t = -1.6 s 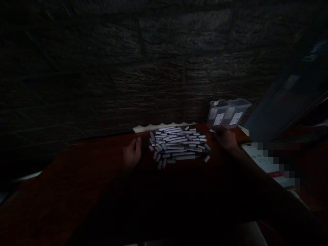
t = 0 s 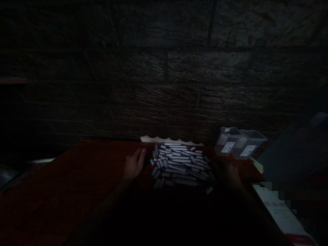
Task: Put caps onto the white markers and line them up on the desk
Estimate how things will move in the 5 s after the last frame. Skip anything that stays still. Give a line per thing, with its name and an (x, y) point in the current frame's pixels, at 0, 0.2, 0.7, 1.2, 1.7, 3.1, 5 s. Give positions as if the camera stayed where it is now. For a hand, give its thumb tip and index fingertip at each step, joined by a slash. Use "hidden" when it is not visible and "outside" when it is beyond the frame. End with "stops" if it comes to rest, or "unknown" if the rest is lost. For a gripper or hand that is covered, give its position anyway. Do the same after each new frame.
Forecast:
left hand: (144, 150)/(147, 153) (145, 149)/(149, 152) (146, 150)/(149, 150) (147, 150)/(149, 150) (146, 151)/(147, 150) (156, 154)/(156, 155) unknown
right hand: (213, 160)/(212, 161) (211, 162)/(209, 161) (207, 161)/(205, 163) (207, 159)/(205, 162) (210, 157)/(210, 164) (211, 157)/(214, 163) (207, 158)/(209, 156)

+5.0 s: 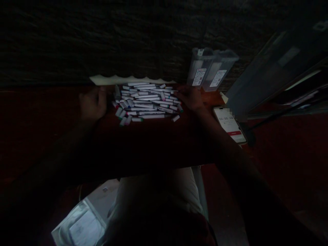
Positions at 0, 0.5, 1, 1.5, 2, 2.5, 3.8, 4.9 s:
white marker: hidden hidden hidden hidden hidden (93, 86) hidden (52, 110)
white marker: hidden hidden hidden hidden hidden (149, 118) (147, 115) (163, 91)
right hand: (174, 93)/(177, 92) (172, 95)/(173, 96) (171, 99)/(168, 98) (150, 108)/(149, 104) (147, 101)/(144, 91) (151, 107)/(151, 104) (153, 115)/(152, 115) (160, 88)/(161, 91)

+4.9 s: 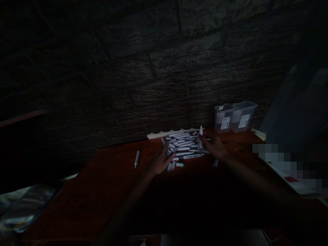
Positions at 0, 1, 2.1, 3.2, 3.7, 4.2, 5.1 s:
white marker: (201, 137) (178, 148) (139, 152) (144, 151) (144, 152) (144, 152) hidden
white marker: hidden (165, 142) (165, 142) (165, 142) (165, 142) (165, 144) (153, 150)
left hand: (174, 155)/(168, 143) (177, 149)/(178, 149) (143, 150)/(139, 151) (148, 152)/(143, 152) (149, 148)/(147, 144) (160, 149)/(167, 143) (153, 150)/(147, 150)
right hand: (199, 135)/(198, 137) (184, 159)/(175, 155) (196, 147)/(191, 140) (196, 148)/(191, 141) (196, 147)/(190, 141) (195, 149)/(190, 143) (195, 149)/(190, 144)

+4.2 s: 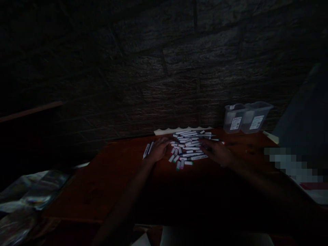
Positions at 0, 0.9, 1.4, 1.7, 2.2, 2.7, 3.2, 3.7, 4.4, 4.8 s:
white marker: (171, 141) (159, 147) (151, 150) (152, 148) (153, 146) (151, 148) (151, 148) (151, 148) (151, 146) (147, 146)
left hand: (165, 146)/(172, 141) (159, 147)/(153, 146) (154, 146)/(152, 144) stops

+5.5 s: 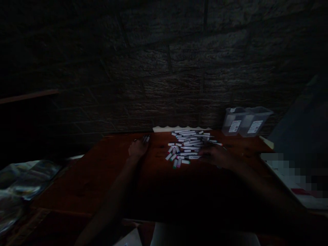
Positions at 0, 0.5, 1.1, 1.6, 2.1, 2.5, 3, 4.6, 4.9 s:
white marker: (194, 157) (190, 152) (189, 145) (168, 139) (151, 134) (150, 143) (152, 148) (149, 140) (150, 140)
left hand: (148, 142)/(145, 140) (162, 139)/(161, 140) (183, 153)/(185, 143) unknown
right hand: (201, 157)/(198, 157) (201, 153)/(200, 152) (189, 151)/(197, 148) (195, 149)/(199, 151) (198, 148)/(202, 152) (201, 146)/(205, 151) (203, 146)/(206, 151) (202, 155)/(198, 155) (201, 155)/(196, 154)

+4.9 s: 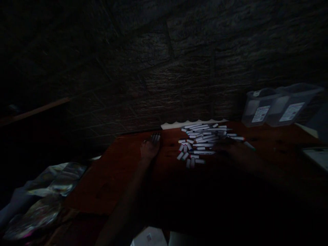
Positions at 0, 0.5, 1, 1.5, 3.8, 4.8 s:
white marker: (204, 152) (200, 142) (189, 142) (160, 141) (159, 141) (157, 140)
left hand: (158, 142)/(154, 140) (176, 143)/(177, 144) (189, 144)/(190, 141) (162, 138)/(159, 138) (160, 142)/(155, 139) (158, 142)/(151, 138)
right hand: (217, 154)/(211, 152) (211, 146)/(209, 144) (205, 151)/(199, 148) (208, 148)/(205, 146) (217, 146)/(213, 146) (217, 148)/(213, 146)

